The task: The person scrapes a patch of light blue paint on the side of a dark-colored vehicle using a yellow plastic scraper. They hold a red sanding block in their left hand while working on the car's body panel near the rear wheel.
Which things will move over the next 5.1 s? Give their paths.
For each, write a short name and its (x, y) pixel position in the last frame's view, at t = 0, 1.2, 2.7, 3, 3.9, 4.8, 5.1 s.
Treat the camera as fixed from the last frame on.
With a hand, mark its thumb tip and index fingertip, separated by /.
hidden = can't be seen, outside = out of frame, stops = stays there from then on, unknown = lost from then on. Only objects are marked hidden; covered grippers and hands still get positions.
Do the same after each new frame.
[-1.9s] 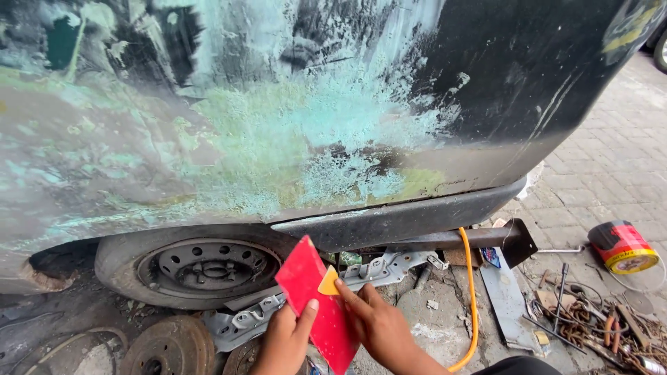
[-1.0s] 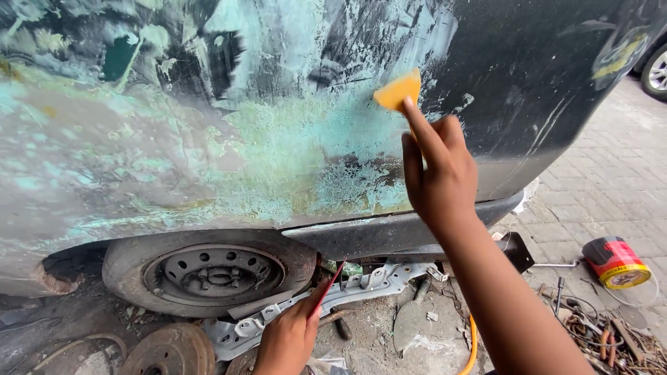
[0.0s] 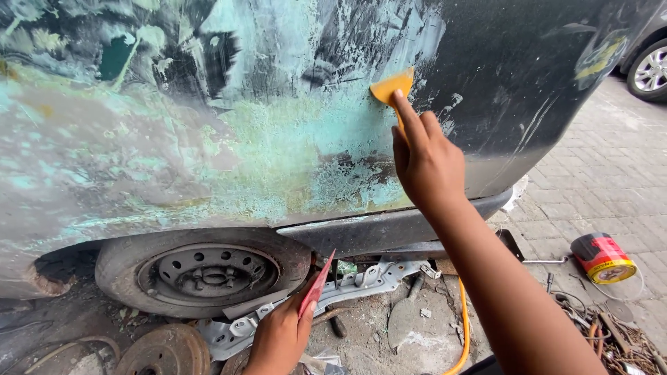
red plastic spreader: (316, 288) (308, 283) (337, 297) (321, 298) (316, 307) (335, 280) (343, 256)
yellow plastic scraper: (395, 92) (372, 95) (355, 291) (363, 261) (370, 259) (439, 178) (450, 103)
left hand: (311, 306)/(310, 300) (303, 302)/(302, 302) (324, 325)/(330, 286) (319, 313)/(309, 338) (316, 314)/(306, 333) (337, 290)/(327, 291) (345, 267)/(340, 259)
right hand: (396, 129)/(400, 95) (382, 134)/(371, 103) (368, 298)/(356, 291) (374, 288)/(367, 268) (381, 281)/(373, 258) (442, 209)/(438, 184) (445, 142)/(460, 111)

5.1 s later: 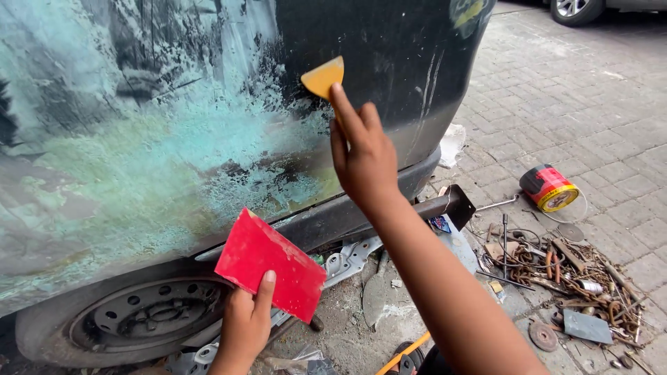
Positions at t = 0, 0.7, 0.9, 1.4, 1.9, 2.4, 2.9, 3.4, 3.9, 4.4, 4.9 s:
red plastic spreader: (271, 265) (262, 229) (260, 227) (262, 219) (253, 217) (252, 219) (239, 224) (234, 219) (248, 229) (251, 249) (293, 287)
yellow plastic scraper: (326, 81) (330, 147) (334, 127) (324, 125) (319, 140) (330, 208) (289, 130) (309, 216) (292, 108) (314, 232) (309, 251)
left hand: (272, 278)/(272, 267) (268, 248)/(266, 246) (264, 243)/(265, 243) (269, 236)/(268, 238) (259, 229)/(255, 239) (258, 230)/(249, 245) (243, 235)/(242, 249) (241, 232)/(237, 250) (244, 237)/(240, 247) (251, 260)/(253, 272) (293, 304)/(294, 299)
right hand: (336, 124)/(338, 89) (339, 177)/(336, 150) (347, 161)/(344, 129) (336, 160)/(332, 129) (329, 174)/(325, 140) (338, 215)/(329, 208) (296, 170)/(295, 134) (317, 238)/(314, 221) (315, 135)/(297, 115) (329, 251)/(315, 241) (324, 267)/(309, 257)

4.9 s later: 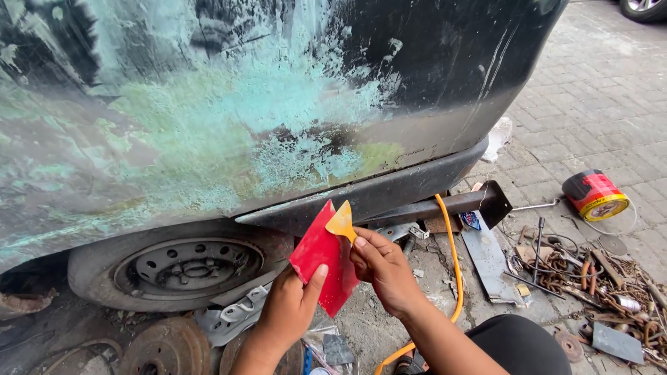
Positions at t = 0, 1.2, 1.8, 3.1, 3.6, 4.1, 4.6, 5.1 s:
red plastic spreader: (324, 257) (291, 258) (291, 268) (249, 257) (190, 220) (180, 240) (251, 287) (261, 278)
yellow plastic scraper: (343, 224) (310, 245) (332, 223) outside outside (265, 146) (289, 257) (295, 242)
left hand: (323, 272)/(324, 269) (292, 273)/(292, 273) (288, 288)/(287, 296) (241, 270)/(254, 258) (179, 234)/(194, 217) (171, 258)/(186, 239) (259, 298)/(237, 273) (258, 295)/(256, 305)
right hand: (358, 241)/(342, 231) (333, 272)/(319, 254) (347, 247)/(341, 225) (327, 38)/outside (246, 47)/outside (279, 181)/(271, 147) (298, 266)/(282, 263) (310, 267)/(299, 246)

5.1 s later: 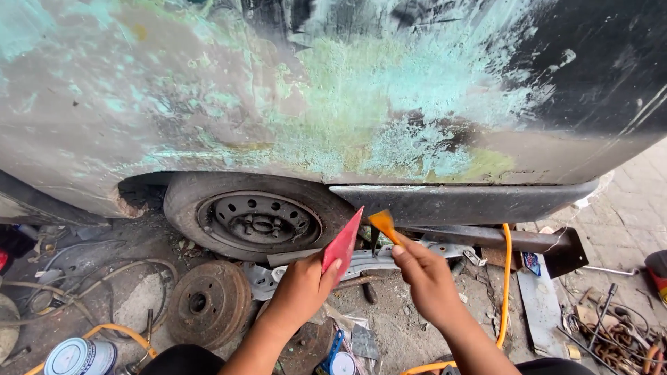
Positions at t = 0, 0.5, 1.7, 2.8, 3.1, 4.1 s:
red plastic spreader: (342, 248) (335, 243) (362, 276) (331, 245) (353, 235) (398, 183)
yellow plastic scraper: (386, 225) (372, 265) hidden (411, 212) (464, 166) (519, 106)
left hand: (337, 263)/(330, 272) (334, 262)/(334, 264) (326, 293)/(360, 261) (328, 245)/(328, 239) (351, 241)/(351, 244) (396, 177)/(388, 185)
right hand: (396, 251)/(386, 230) (384, 274)/(374, 267) (377, 278)/(388, 292) (427, 225)/(420, 210) (462, 197)/(472, 173) (509, 146)/(527, 111)

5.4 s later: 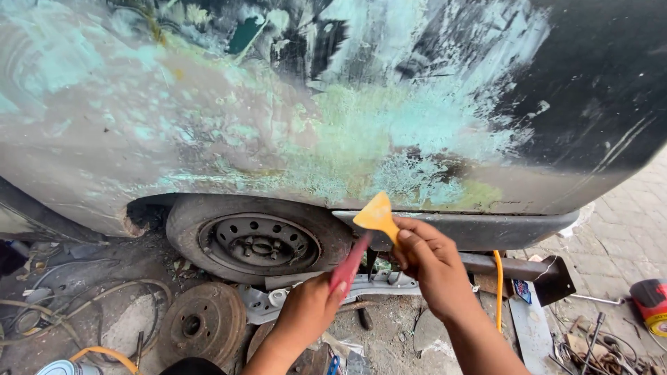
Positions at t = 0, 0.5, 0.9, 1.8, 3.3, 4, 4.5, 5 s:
red plastic spreader: (348, 266) (274, 234) (287, 238) (299, 243) (343, 264) (370, 289) (364, 301) (344, 276)
yellow plastic scraper: (379, 218) (354, 235) (347, 96) (356, 180) (360, 256) (384, 292) (416, 270) (386, 301)
left hand: (344, 285)/(343, 292) (277, 251)/(284, 247) (287, 251)/(291, 253) (299, 256)/(303, 258) (344, 268)/(337, 288) (368, 298)/(383, 273) (361, 310)/(347, 323) (346, 291)/(344, 292)
right hand: (404, 235)/(387, 223) (363, 260)/(360, 236) (355, 132)/(351, 103) (360, 209)/(357, 184) (374, 287)/(367, 259) (398, 301)/(384, 295) (422, 292)/(418, 267) (398, 308)/(392, 312)

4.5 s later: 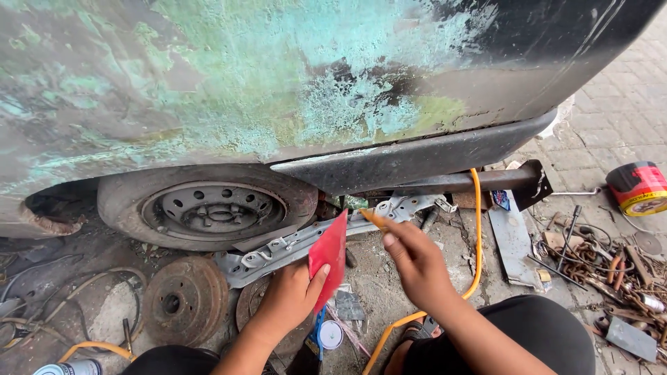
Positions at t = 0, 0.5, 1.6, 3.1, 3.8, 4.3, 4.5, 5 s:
red plastic spreader: (328, 258) (295, 240) (314, 241) (302, 253) (308, 253) (326, 257) (324, 258) (341, 268)
yellow plastic scraper: (375, 219) (353, 252) (366, 253) (354, 253) (352, 253) (354, 252) (353, 253) (358, 237)
left hand: (326, 268)/(313, 284) (298, 258)/(300, 257) (255, 256)/(294, 225) (315, 271)/(314, 246) (320, 267)/(322, 251) (335, 277)/(334, 259) (334, 279)/(334, 263) (349, 285)/(350, 284)
right hand: (384, 241)/(377, 215) (365, 257)/(362, 261) (364, 278)/(360, 260) (361, 260)/(361, 273) (359, 260)/(359, 274) (362, 259)/(363, 274) (360, 259)/(359, 275) (366, 248)/(363, 258)

